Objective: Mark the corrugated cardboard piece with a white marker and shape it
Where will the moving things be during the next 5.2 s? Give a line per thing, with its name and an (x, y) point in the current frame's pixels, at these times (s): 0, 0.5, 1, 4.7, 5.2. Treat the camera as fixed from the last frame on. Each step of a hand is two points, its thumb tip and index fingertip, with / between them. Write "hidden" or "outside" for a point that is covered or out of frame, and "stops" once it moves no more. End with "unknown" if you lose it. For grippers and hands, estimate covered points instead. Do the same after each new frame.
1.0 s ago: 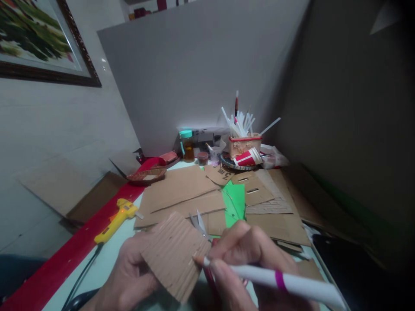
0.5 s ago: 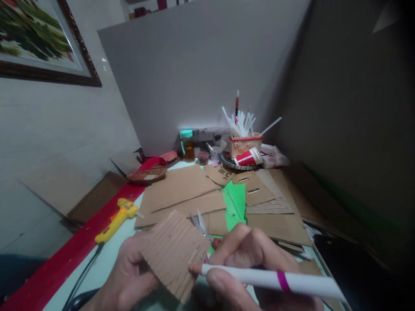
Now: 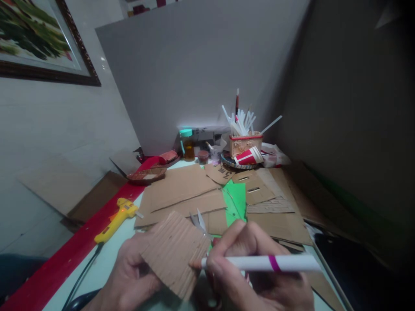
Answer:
corrugated cardboard model with a tube: (175, 255) (174, 254) (175, 256) (166, 231) (153, 234)
left hand: (174, 276)/(176, 286) (176, 276)/(181, 281) (171, 278)/(181, 277) (170, 240)/(175, 224) (130, 229)/(138, 213)

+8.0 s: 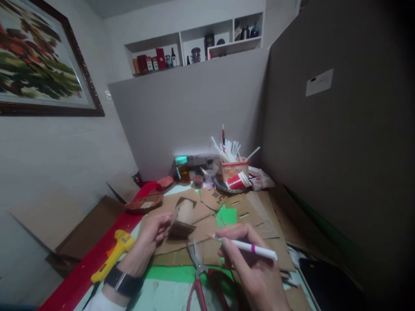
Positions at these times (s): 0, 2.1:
corrugated cardboard model with a tube: (183, 218) (173, 218)
left hand: (171, 212)/(173, 215) (183, 246)/(182, 230)

